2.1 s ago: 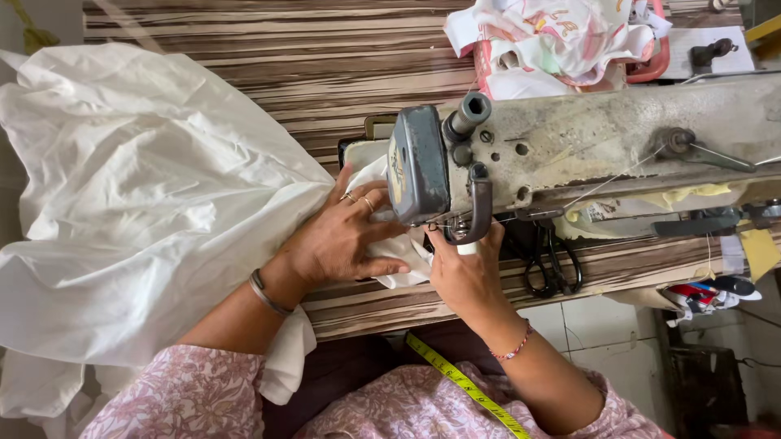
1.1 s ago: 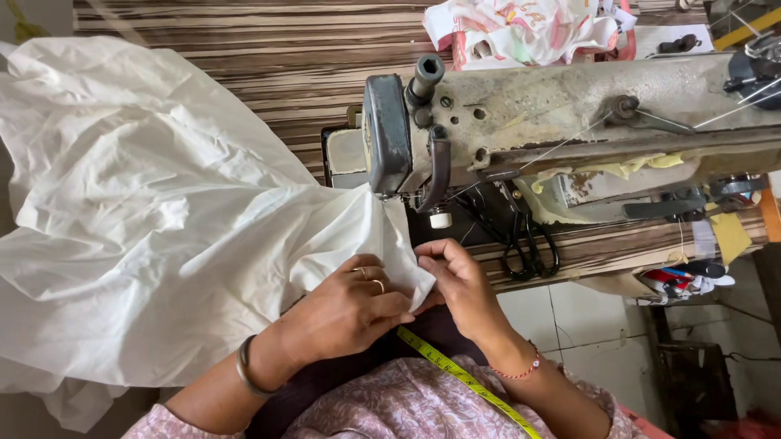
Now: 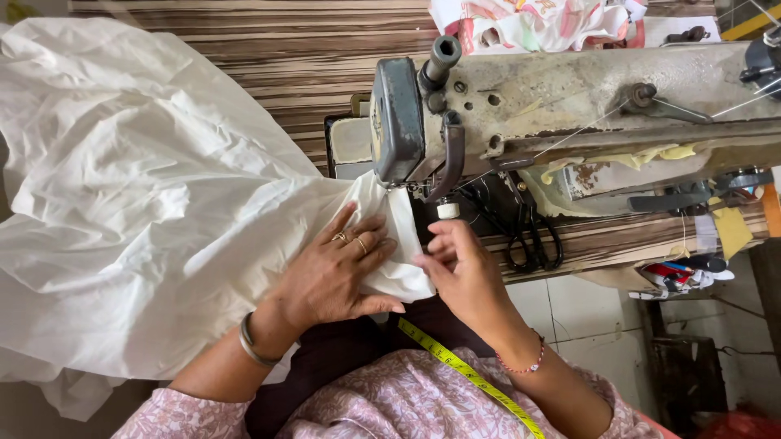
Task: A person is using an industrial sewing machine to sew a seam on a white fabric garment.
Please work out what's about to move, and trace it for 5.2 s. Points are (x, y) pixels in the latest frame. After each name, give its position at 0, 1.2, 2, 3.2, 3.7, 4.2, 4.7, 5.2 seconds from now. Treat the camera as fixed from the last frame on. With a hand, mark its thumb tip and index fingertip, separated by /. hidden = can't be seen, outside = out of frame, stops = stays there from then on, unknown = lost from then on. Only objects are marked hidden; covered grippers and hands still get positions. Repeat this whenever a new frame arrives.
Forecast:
left hand: (407, 311)/(392, 248) (406, 313)/(396, 250) (405, 298)/(397, 229) (402, 293)/(395, 227) (401, 289)/(395, 227) (399, 286)/(398, 223) stops
right hand: (418, 259)/(433, 231) (413, 264)/(412, 244) (412, 272)/(409, 267) unknown

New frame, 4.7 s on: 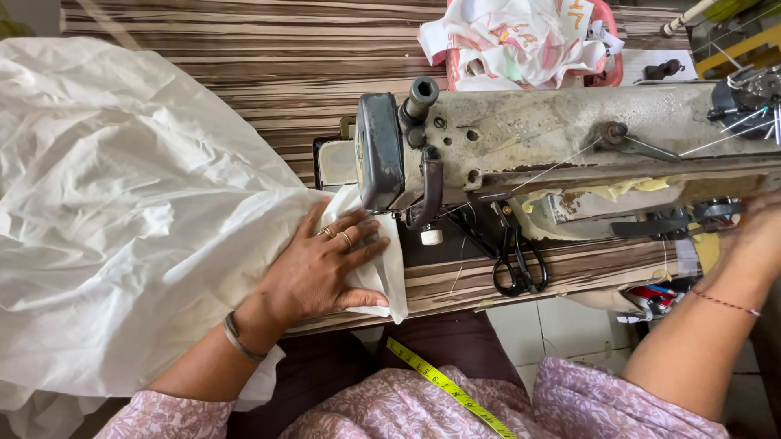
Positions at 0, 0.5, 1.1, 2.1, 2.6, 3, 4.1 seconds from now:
white fabric garment: (165, 219) (163, 220) (160, 221) (171, 216) (175, 213) (175, 212) (180, 228)
left hand: (384, 305)/(386, 241) (386, 305)/(386, 239) (387, 308)/(387, 243) (387, 305)/(382, 244) (388, 303)/(379, 244) (385, 291)/(378, 233) (423, 343)/(409, 333)
right hand: outside/(769, 211) (672, 232)/(663, 231) (395, 218)/(393, 220) (404, 222)/(375, 205) (405, 226)/(379, 225) (400, 219)/(375, 219) (410, 293)/(422, 266)

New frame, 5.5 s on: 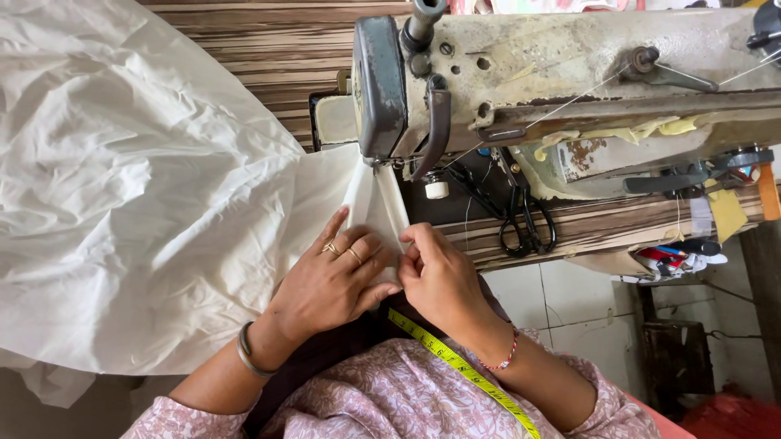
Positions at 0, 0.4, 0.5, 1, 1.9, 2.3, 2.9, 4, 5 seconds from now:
yellow measuring tape: (470, 372) (470, 372) (470, 372) (470, 372) (475, 384) (530, 389) (522, 354) (472, 314) (493, 351)
left hand: (400, 286)/(388, 251) (402, 297)/(388, 245) (402, 298)/(389, 246) (400, 307)/(397, 247) (400, 306)/(401, 249) (399, 307)/(403, 251) (402, 311)/(402, 252) (401, 307)/(401, 246) (397, 307)/(398, 249)
right hand: (402, 259)/(406, 241) (402, 260)/(399, 250) (402, 262)/(399, 252) (410, 253)/(397, 252) (441, 366)/(433, 361) (540, 366)/(513, 361) (481, 280)/(476, 275) (442, 216)/(400, 206) (414, 237)/(409, 232)

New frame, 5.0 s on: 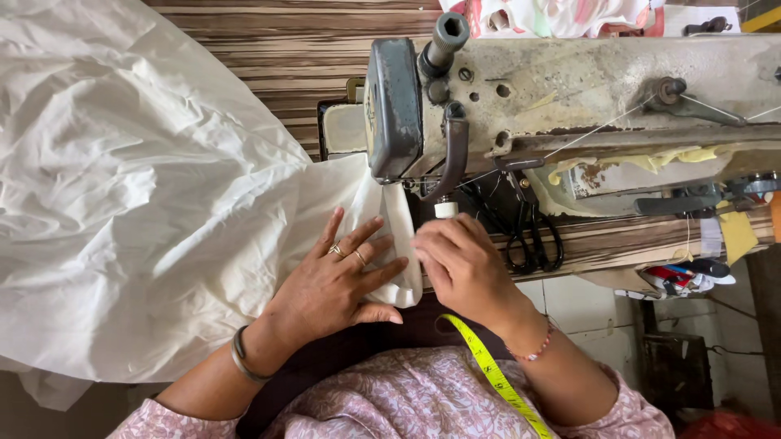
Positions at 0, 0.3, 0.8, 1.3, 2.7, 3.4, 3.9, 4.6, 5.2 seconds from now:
white fabric garment: (165, 198) (158, 201) (163, 197) (173, 202) (150, 198) (112, 228) (148, 223) (152, 212) (161, 205)
left hand: (401, 321)/(404, 262) (402, 325)/(402, 267) (397, 304)/(400, 246) (389, 293)/(395, 240) (381, 242)/(383, 209) (380, 309)/(371, 308) (374, 308)/(381, 291) (384, 303)/(378, 287) (407, 337)/(404, 273)
right hand: (420, 251)/(416, 246) (430, 223)/(395, 210) (428, 212)/(390, 198) (424, 211)/(387, 192) (421, 208)/(385, 202) (391, 247)/(380, 241) (425, 309)/(416, 303) (413, 273)/(427, 237) (421, 267)/(422, 245)

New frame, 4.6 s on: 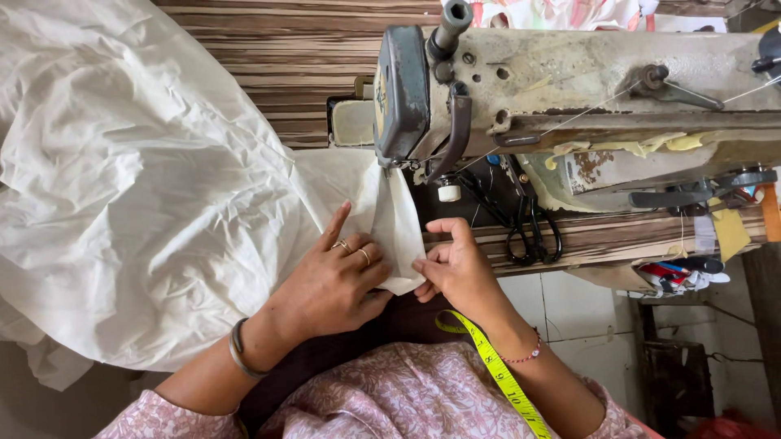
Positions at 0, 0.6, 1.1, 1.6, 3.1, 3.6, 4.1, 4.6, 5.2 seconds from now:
white fabric garment: (171, 195) (179, 188) (180, 186) (173, 192) (176, 182) (174, 182) (185, 184) (183, 184) (171, 179)
yellow measuring tape: (498, 368) (498, 368) (498, 368) (498, 368) (498, 368) (503, 377) (527, 404) (476, 358) (482, 323)
left hand: (388, 287)/(382, 271) (410, 319)/(407, 260) (394, 262)/(384, 255) (376, 261)/(396, 233) (397, 286)/(398, 236) (393, 291)/(401, 240) stops
right hand: (416, 262)/(429, 228) (423, 256)/(425, 234) (394, 255)/(411, 242) (410, 258)/(409, 240) (421, 199)/(391, 196) (420, 333)/(413, 317) (461, 322)/(459, 317) (435, 266)/(429, 268) (441, 239)/(434, 220)

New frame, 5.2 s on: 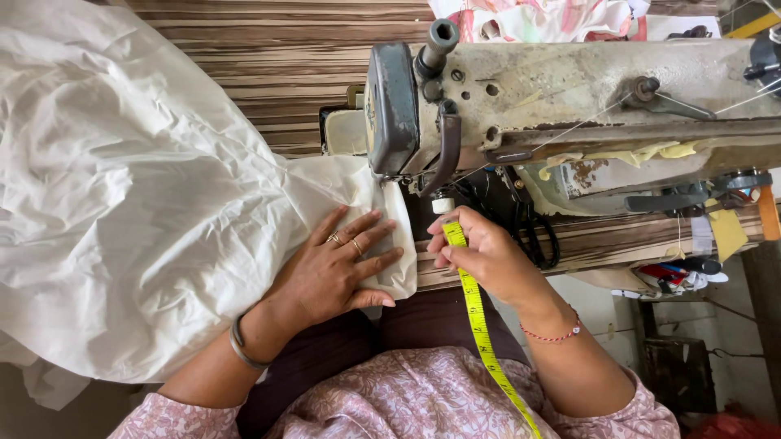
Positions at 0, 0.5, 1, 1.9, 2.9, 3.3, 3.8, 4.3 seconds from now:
white fabric garment: (165, 198) (147, 202) (148, 196) (164, 200) (169, 203) (170, 199) (174, 195) (152, 189)
left hand: (394, 306)/(401, 252) (393, 306)/(400, 253) (395, 307)/(399, 252) (394, 304)/(398, 251) (388, 299)/(393, 245) (387, 282)/(392, 232) (382, 265)/(386, 214) (357, 223)/(372, 199)
right hand: (439, 249)/(432, 230) (438, 231)/(432, 214) (421, 220)/(403, 217) (422, 221)/(416, 212) (420, 229)/(386, 216) (420, 221)/(389, 211) (419, 218)/(386, 207) (411, 217)/(384, 217)

